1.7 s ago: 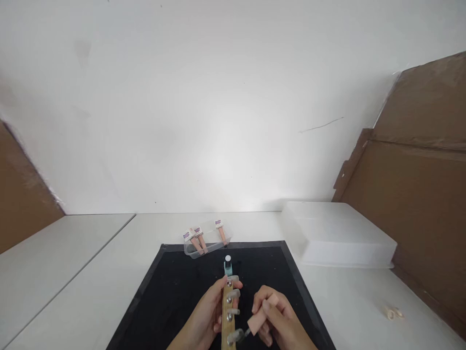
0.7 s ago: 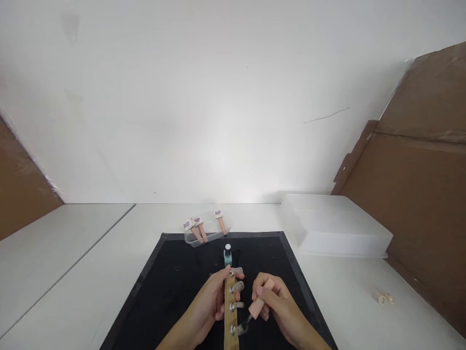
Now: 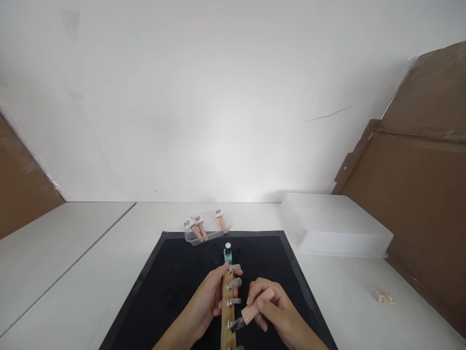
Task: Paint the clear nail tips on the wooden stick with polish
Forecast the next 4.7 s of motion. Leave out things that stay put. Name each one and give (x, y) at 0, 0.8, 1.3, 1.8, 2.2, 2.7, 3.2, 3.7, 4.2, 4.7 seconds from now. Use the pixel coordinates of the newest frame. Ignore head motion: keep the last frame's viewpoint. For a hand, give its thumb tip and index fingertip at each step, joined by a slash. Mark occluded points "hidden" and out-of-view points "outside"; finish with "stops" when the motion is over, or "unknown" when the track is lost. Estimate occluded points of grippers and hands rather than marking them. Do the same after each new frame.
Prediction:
pink-handled polish brush: (256, 308) (256, 308) (262, 302) (258, 303) (262, 296) (258, 299) (257, 302) (261, 296) stops
right hand: (258, 297)/(249, 307) (257, 295)/(248, 304) (257, 287)/(258, 303) (252, 287)/(253, 302) (258, 279)/(257, 293) (251, 283)/(253, 298) (252, 285)/(253, 300) (255, 277)/(255, 294) (255, 275)/(257, 293) (266, 289)/(259, 295)

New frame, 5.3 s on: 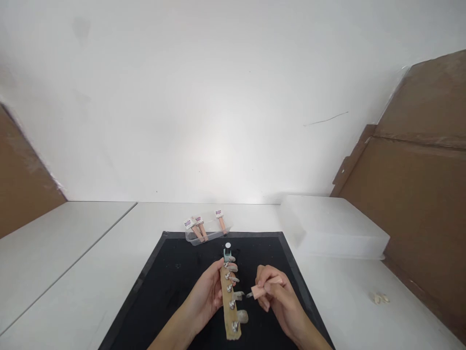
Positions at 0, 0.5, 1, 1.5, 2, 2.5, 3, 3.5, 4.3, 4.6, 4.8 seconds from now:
wooden stick with clear nail tips: (229, 297) (228, 300) (229, 302) (230, 303) (230, 304) (231, 305) (231, 306) (233, 310) stops
pink-handled polish brush: (263, 289) (265, 286) (262, 290) (264, 292) (265, 290) (264, 290) (266, 290) (266, 298) (266, 302) (261, 304) (265, 301)
left hand: (228, 259)/(236, 268) (229, 260)/(237, 269) (230, 261)/(238, 270) (229, 262)/(239, 270) (229, 262)/(240, 273) (229, 262)/(240, 272) (230, 264)/(242, 276) (235, 266)/(246, 279) stops
right hand: (262, 283)/(262, 290) (266, 278)/(265, 287) (261, 280)/(260, 288) (265, 282)/(263, 291) (263, 280)/(263, 290) (263, 280)/(262, 290) (266, 280)/(265, 290) (263, 287)/(262, 300) (258, 292)/(261, 306) (259, 295)/(257, 306) (259, 291)/(262, 304)

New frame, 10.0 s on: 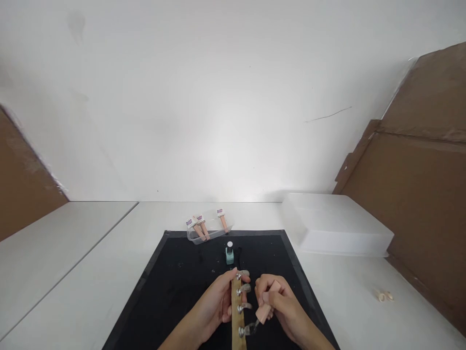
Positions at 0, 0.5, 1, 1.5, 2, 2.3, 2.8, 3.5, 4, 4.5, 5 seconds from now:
wooden stick with clear nail tips: (237, 312) (236, 310) (237, 270) (249, 303) (258, 312) (239, 294) (224, 287) (227, 292) stops
pink-handled polish brush: (267, 306) (265, 305) (273, 260) (267, 269) (263, 279) (276, 262) (269, 260) (256, 284) stops
left hand: (238, 268)/(250, 281) (236, 266)/(249, 281) (213, 254)/(225, 252) unknown
right hand: (260, 294)/(262, 308) (260, 292)/(262, 304) (277, 253)/(266, 248) (265, 268)/(259, 262) (262, 276)/(252, 275) (276, 255)/(266, 254) (270, 254)/(263, 252) (253, 282)/(251, 285) (250, 283)/(246, 285) stops

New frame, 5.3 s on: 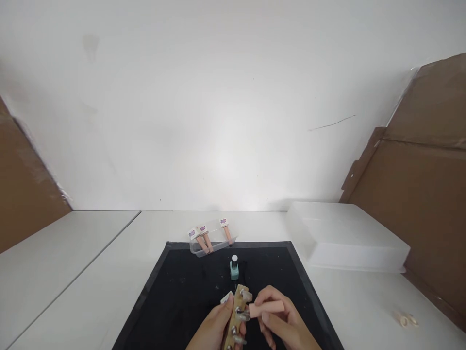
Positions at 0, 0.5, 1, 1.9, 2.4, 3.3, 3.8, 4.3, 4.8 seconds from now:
pink-handled polish brush: (264, 309) (265, 313) (266, 316) (265, 314) (268, 313) (267, 318) (269, 315) (274, 313) (273, 310)
left hand: (234, 288)/(243, 315) (233, 288)/(243, 316) (234, 286)/(246, 314) (232, 285)/(249, 307) (231, 286)/(247, 306) (234, 290)/(249, 313) stops
right hand: (261, 309)/(257, 310) (260, 322)/(259, 319) (259, 330)/(261, 330) (262, 320)/(257, 327) (263, 317)/(258, 324) (264, 321)/(260, 326) (264, 313)/(263, 319) (267, 302)/(269, 317) (272, 301)/(265, 312)

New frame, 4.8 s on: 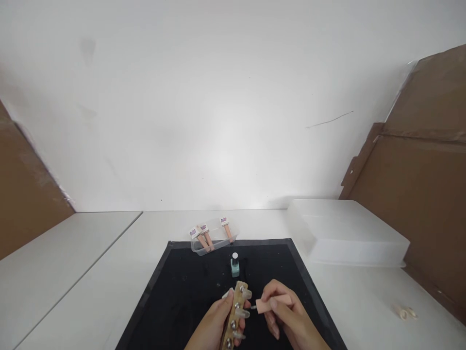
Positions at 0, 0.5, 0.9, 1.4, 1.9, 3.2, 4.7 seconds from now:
right hand: (269, 294)/(263, 305) (267, 302)/(258, 299) (265, 303)/(262, 308) (258, 315)/(249, 305) (259, 310)/(252, 311) (267, 304)/(266, 316) (269, 304)/(270, 316)

